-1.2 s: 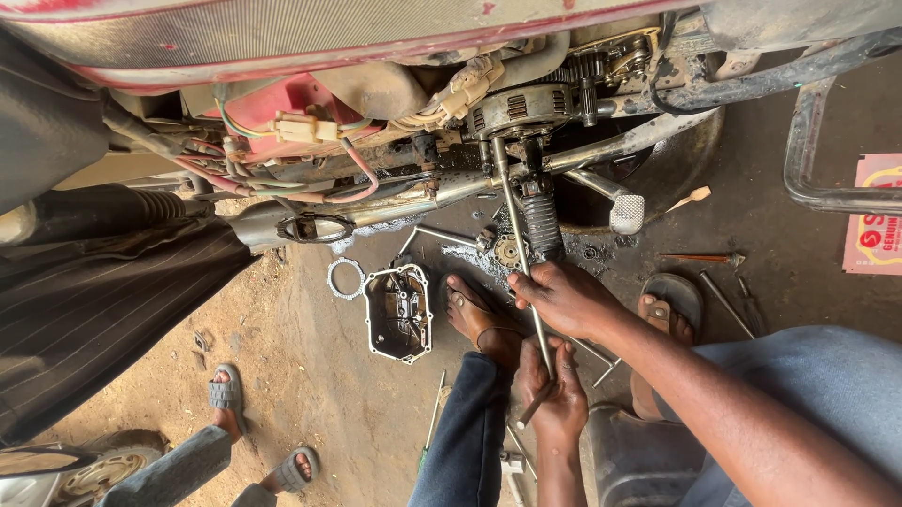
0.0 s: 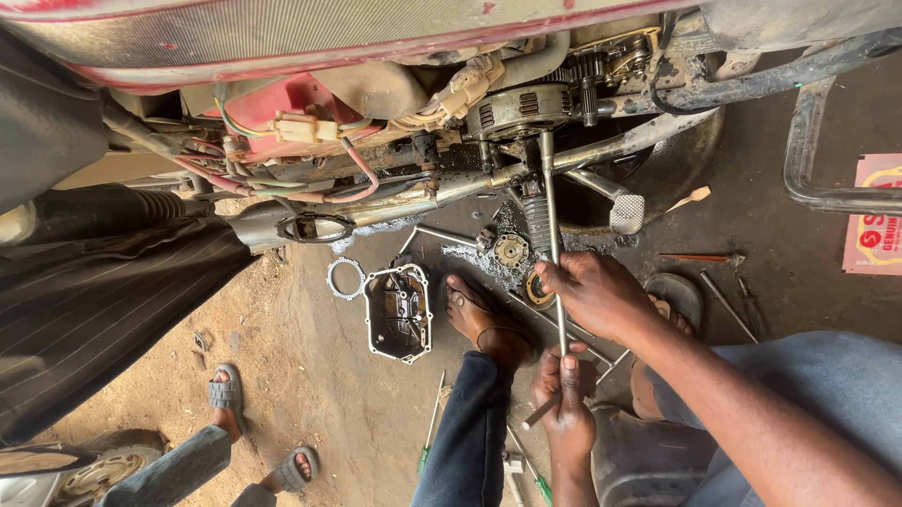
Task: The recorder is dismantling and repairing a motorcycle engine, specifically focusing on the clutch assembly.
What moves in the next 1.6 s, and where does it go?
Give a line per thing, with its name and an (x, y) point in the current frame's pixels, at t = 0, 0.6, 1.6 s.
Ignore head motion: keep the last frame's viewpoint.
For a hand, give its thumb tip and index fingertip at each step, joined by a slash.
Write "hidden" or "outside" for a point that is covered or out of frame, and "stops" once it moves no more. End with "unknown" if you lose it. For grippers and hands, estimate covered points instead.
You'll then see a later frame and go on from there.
left hand: (568, 357)/(583, 352) (561, 357)/(579, 340) (564, 384)/(537, 368)

